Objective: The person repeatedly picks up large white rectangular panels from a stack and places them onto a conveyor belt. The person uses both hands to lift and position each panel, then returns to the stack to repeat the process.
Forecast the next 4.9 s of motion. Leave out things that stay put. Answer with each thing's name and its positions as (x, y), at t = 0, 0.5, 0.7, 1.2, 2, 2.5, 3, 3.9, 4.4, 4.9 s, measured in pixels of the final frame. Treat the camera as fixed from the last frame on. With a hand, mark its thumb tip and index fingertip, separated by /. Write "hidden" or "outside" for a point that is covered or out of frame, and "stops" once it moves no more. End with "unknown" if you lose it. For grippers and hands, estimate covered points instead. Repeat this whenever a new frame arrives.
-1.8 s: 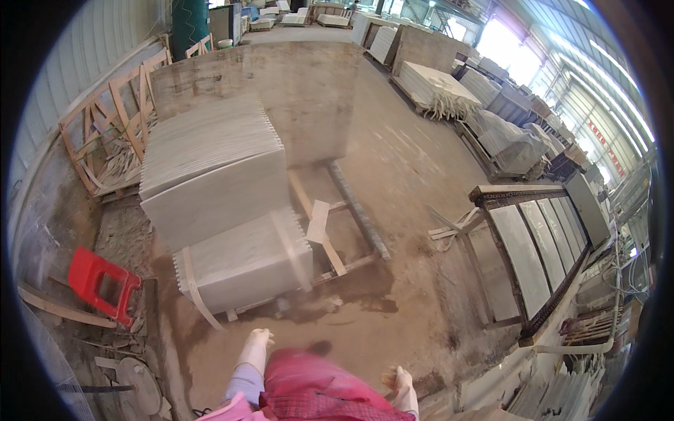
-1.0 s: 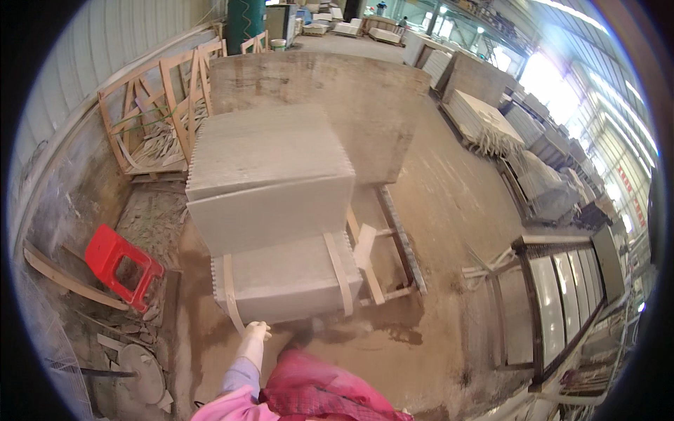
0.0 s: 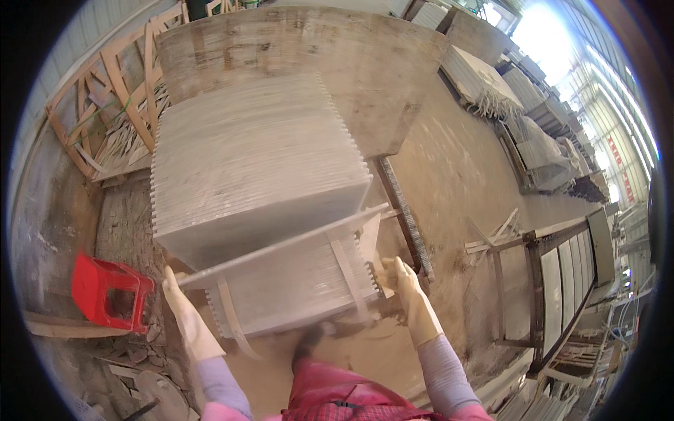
large white rectangular stone panel: (284, 248) (288, 277) (290, 282) (305, 312) (307, 320) (318, 331) (313, 326) stops
left hand: (166, 270)/(178, 273) (188, 317)/(199, 320) (181, 313)/(188, 317) (187, 321)/(192, 328) (190, 330)/(200, 326) (195, 343)/(203, 337) (194, 339)/(204, 334) (192, 335)/(201, 328) stops
right hand: (394, 260)/(384, 261) (378, 245)/(382, 236) (390, 247)/(391, 243) (405, 270)/(401, 276) (403, 273)/(395, 278) (401, 288)/(395, 288) (400, 281)/(397, 283) stops

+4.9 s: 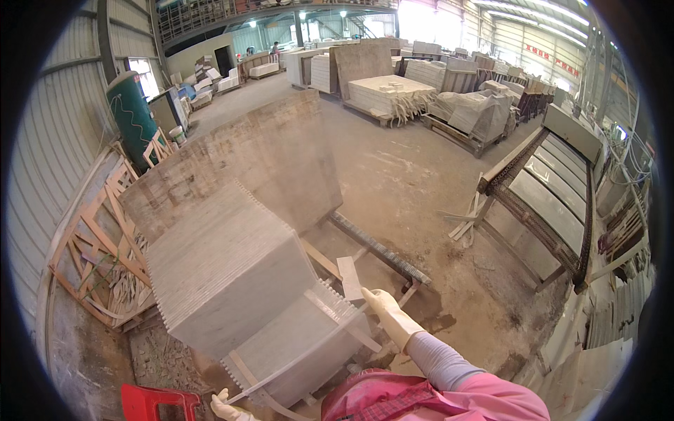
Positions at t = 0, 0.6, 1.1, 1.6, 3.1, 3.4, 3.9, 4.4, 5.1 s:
large white rectangular stone panel: (300, 357) (301, 355) (301, 354) (299, 356) (299, 354) (299, 354) (296, 349) (295, 351) (330, 353)
right hand: (365, 291)/(365, 299) (363, 290)/(365, 299) (363, 289)/(365, 299) (363, 288)/(366, 299) (364, 287)/(364, 297) (363, 287)/(364, 298) (358, 284)/(366, 296) (357, 282)/(356, 287) (395, 293)/(394, 299)

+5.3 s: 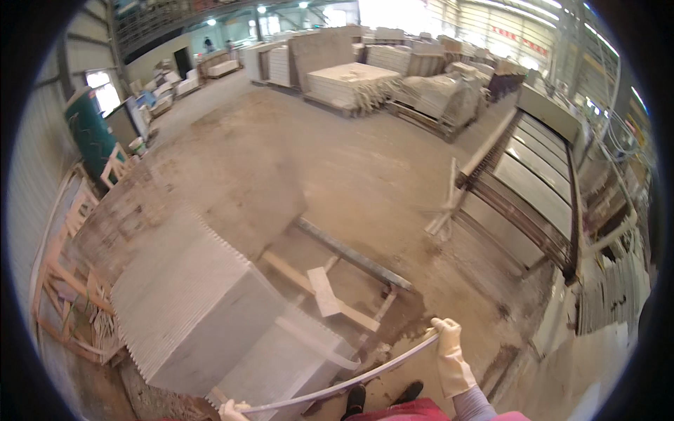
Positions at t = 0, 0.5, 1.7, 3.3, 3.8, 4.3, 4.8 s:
large white rectangular stone panel: (342, 386) (451, 336) (527, 228) (519, 232) (506, 248) (515, 240) (517, 238)
left hand: (225, 403)/(228, 405) (331, 307)/(329, 313) (475, 185)/(474, 185) (480, 182)/(473, 191) (460, 203)/(452, 214) (458, 206)/(450, 216) (465, 203)/(454, 213)
right hand: (434, 320)/(434, 327) (532, 320)/(531, 327) (575, 267)/(574, 269) (564, 245)/(561, 255) (576, 267)/(573, 269) (560, 284)/(554, 295) (557, 285)/(553, 296)

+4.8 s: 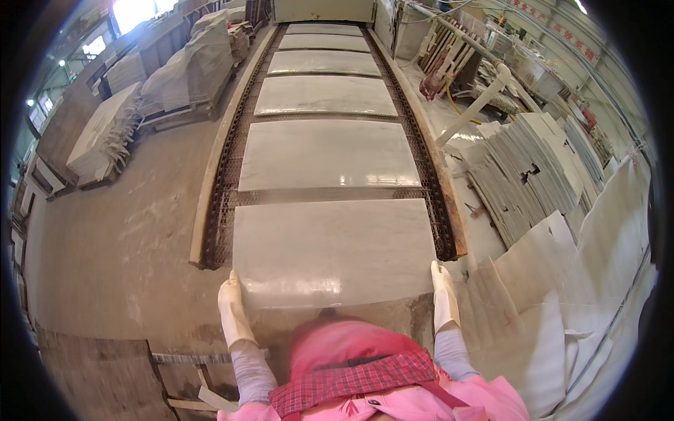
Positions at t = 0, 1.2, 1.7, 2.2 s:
right hand: (434, 262)/(436, 268) (431, 261)/(435, 265) (431, 264)/(435, 267) (432, 298)/(425, 303)

